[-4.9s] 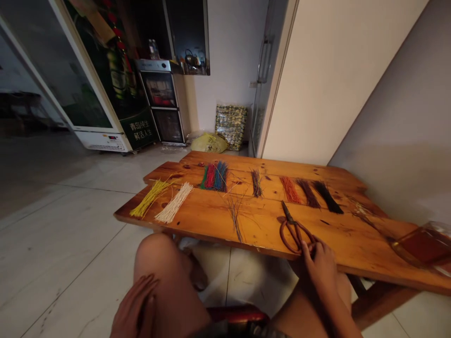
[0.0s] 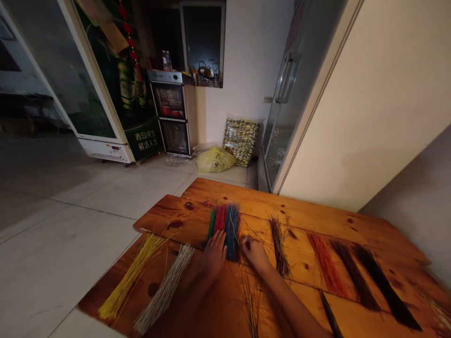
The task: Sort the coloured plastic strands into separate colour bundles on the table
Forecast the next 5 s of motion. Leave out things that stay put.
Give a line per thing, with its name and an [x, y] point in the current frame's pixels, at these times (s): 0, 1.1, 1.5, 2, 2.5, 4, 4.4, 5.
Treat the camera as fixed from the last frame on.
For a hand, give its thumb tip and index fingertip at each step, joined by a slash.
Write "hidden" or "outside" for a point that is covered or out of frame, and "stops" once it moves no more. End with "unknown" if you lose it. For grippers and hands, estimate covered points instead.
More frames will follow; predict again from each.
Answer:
small bunch of mixed strands: [252, 308] [252, 308] [257, 312] [262, 302] hidden hidden hidden hidden
few loose yellowish strands: hidden hidden hidden hidden [281, 333] [281, 333] outside outside
left hand: [225, 246]/[226, 234] [228, 309]/[237, 286] [252, 326]/[255, 299] [212, 324]/[221, 312] [248, 320]/[250, 290] outside/[277, 325] outside outside
right hand: [242, 243]/[240, 244] [268, 315]/[265, 296] [259, 334]/[258, 306] [270, 316]/[264, 306] unknown

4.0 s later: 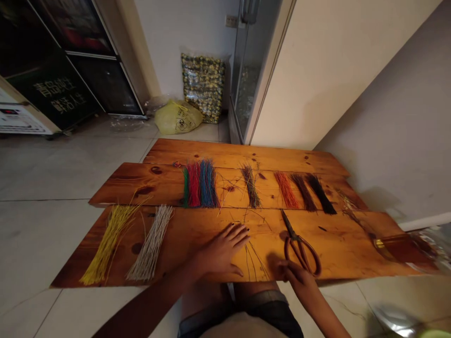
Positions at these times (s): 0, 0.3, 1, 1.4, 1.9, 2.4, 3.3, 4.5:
few loose yellowish strands: [254, 257] [269, 274] [285, 297] [281, 295] outside hidden hidden [287, 287]
left hand: [245, 280]/[251, 239] [250, 273]/[256, 247] [247, 274]/[261, 256] [262, 288]/[270, 259] [257, 287]/[267, 278] [254, 286]/[262, 282] [250, 288]/[262, 281] [249, 256]/[254, 239]
right hand: [281, 267]/[276, 266] [288, 299]/[282, 289] [289, 306]/[279, 296] [292, 300]/[286, 294] [300, 307]/[297, 302] unknown

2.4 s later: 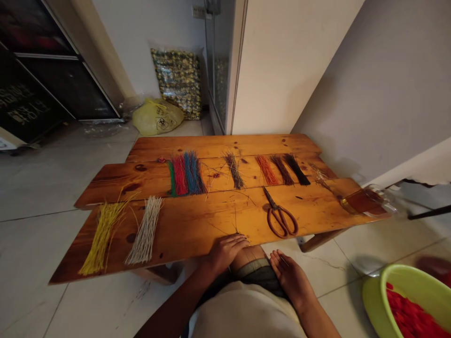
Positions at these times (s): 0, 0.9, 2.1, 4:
left hand: [242, 248]/[249, 244] [239, 250]/[249, 243] [236, 226]/[239, 212] [238, 249]/[247, 241]

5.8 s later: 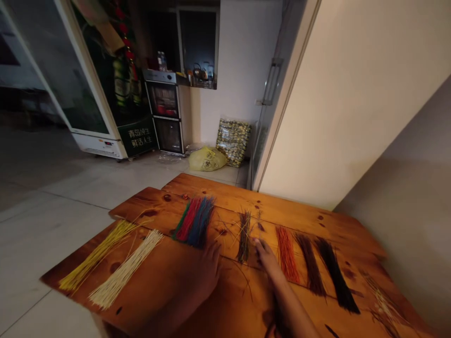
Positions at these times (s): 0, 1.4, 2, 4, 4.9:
left hand: [220, 264]/[223, 247] [211, 234]/[218, 225] [219, 236]/[222, 237] [237, 223]/[236, 227] [234, 254]/[236, 240]
right hand: [252, 238]/[249, 241] [226, 249]/[227, 243] [230, 271]/[230, 274] [268, 246]/[266, 246] [260, 258]/[261, 250]

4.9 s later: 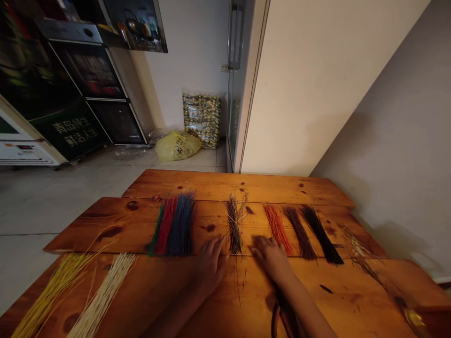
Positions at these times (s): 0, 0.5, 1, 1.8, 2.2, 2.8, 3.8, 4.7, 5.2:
right hand: [254, 247]/[253, 237] [268, 255]/[263, 257] [299, 269]/[296, 268] [245, 222]/[246, 215] [263, 257]/[261, 253] [249, 235]/[245, 235] [253, 243]/[246, 244] [255, 242]/[250, 248] [255, 242]/[249, 248]

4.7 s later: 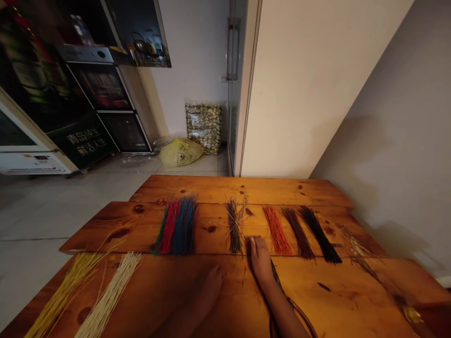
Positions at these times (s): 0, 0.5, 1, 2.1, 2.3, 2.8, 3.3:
left hand: [221, 276]/[224, 281] [217, 326]/[226, 320] unknown
right hand: [254, 240]/[249, 246] [254, 241]/[249, 246] [252, 242]/[249, 248] [259, 230]/[257, 226] [248, 223]/[252, 218] [249, 220]/[248, 219] [243, 226]/[240, 223]

